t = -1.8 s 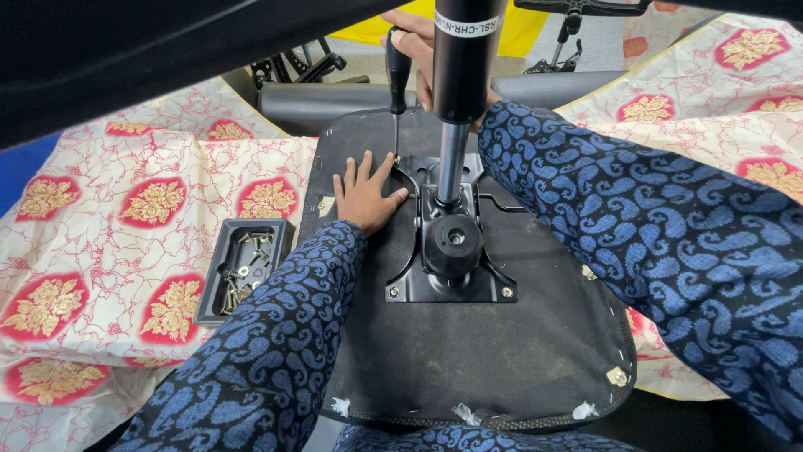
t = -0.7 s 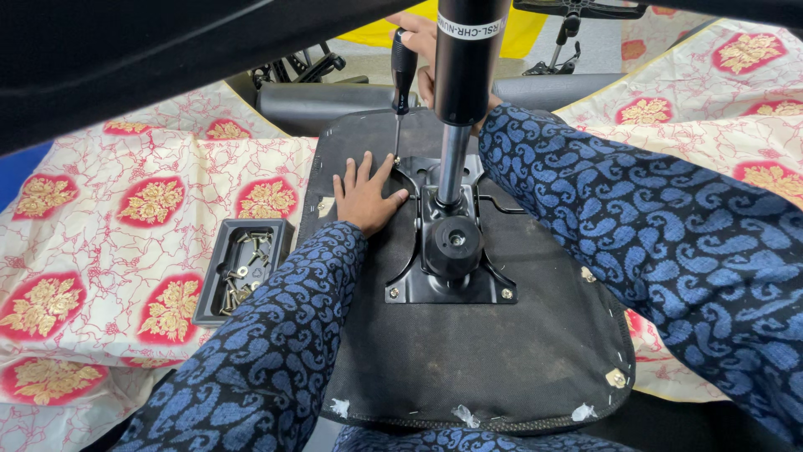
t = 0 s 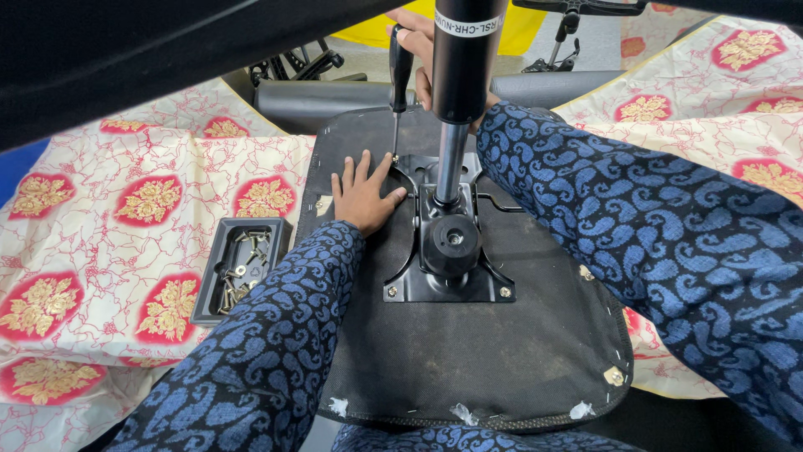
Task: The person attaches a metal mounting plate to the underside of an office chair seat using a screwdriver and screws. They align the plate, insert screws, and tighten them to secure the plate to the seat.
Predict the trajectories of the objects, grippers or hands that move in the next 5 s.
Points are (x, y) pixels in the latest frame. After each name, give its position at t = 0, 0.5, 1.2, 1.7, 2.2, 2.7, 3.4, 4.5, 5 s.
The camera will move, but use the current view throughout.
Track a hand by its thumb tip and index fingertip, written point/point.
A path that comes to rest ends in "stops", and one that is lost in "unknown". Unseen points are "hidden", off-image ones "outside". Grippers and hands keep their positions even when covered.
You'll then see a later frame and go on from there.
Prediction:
right hand: (411, 44)/(396, 22) (403, 41)/(392, 21) (404, 37)/(387, 11) (411, 45)/(396, 24) (384, 44)/(381, 25) (382, 49)/(380, 23) (406, 36)/(391, 26) (415, 48)/(400, 25) (415, 43)/(400, 28)

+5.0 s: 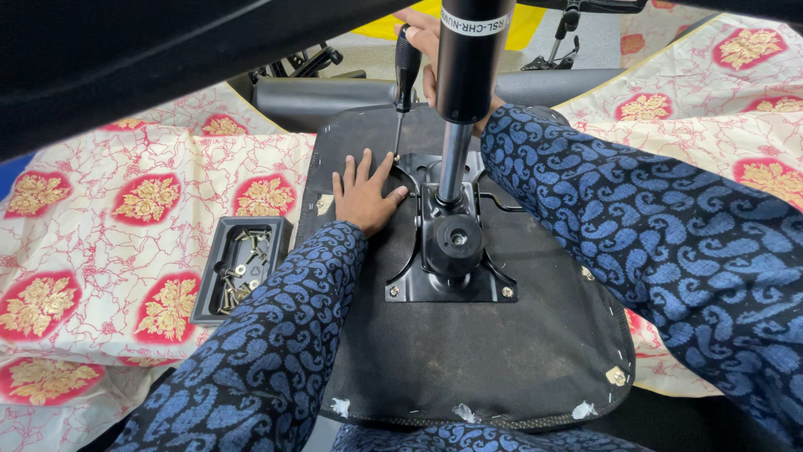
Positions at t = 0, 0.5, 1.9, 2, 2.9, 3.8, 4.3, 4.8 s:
right hand: (417, 40)/(401, 24) (419, 37)/(407, 23) (392, 42)/(393, 22) (402, 39)/(395, 22) (408, 42)/(401, 17) (419, 40)/(405, 22) (434, 48)/(410, 33) (418, 38)/(405, 24)

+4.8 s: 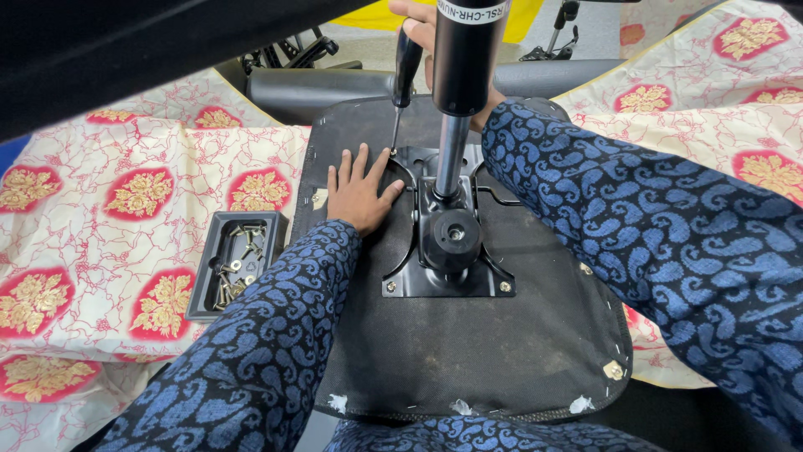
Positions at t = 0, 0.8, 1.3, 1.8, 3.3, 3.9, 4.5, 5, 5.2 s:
black-handled screwdriver: (404, 77) (399, 78) (395, 77) (399, 75) (399, 76) (396, 77) (396, 79) (513, 65) (517, 90)
right hand: (412, 29)/(399, 14) (389, 42)/(385, 16) (399, 39)/(390, 13) (407, 32)/(397, 10) (395, 36)/(390, 18) (394, 44)/(389, 21) (384, 49)/(392, 23) (505, 57)/(516, 52) (557, 89)/(561, 91)

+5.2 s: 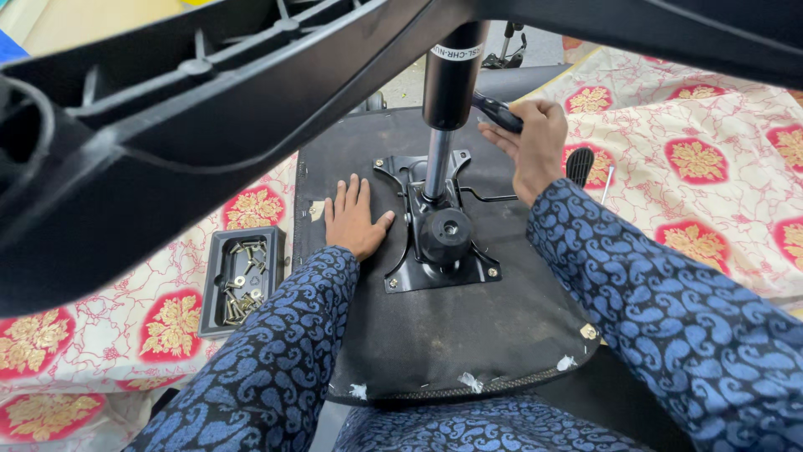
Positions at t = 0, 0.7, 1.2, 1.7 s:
black-handled screwdriver: (487, 108) (666, 210) (622, 229) (622, 227)
left hand: (390, 216)/(362, 180) (391, 230)/(365, 191) (390, 234)/(365, 195) (382, 257)/(366, 226)
right hand: (519, 105)/(522, 107) (662, 214)/(673, 209) (603, 257)/(621, 240) (588, 245)/(592, 236)

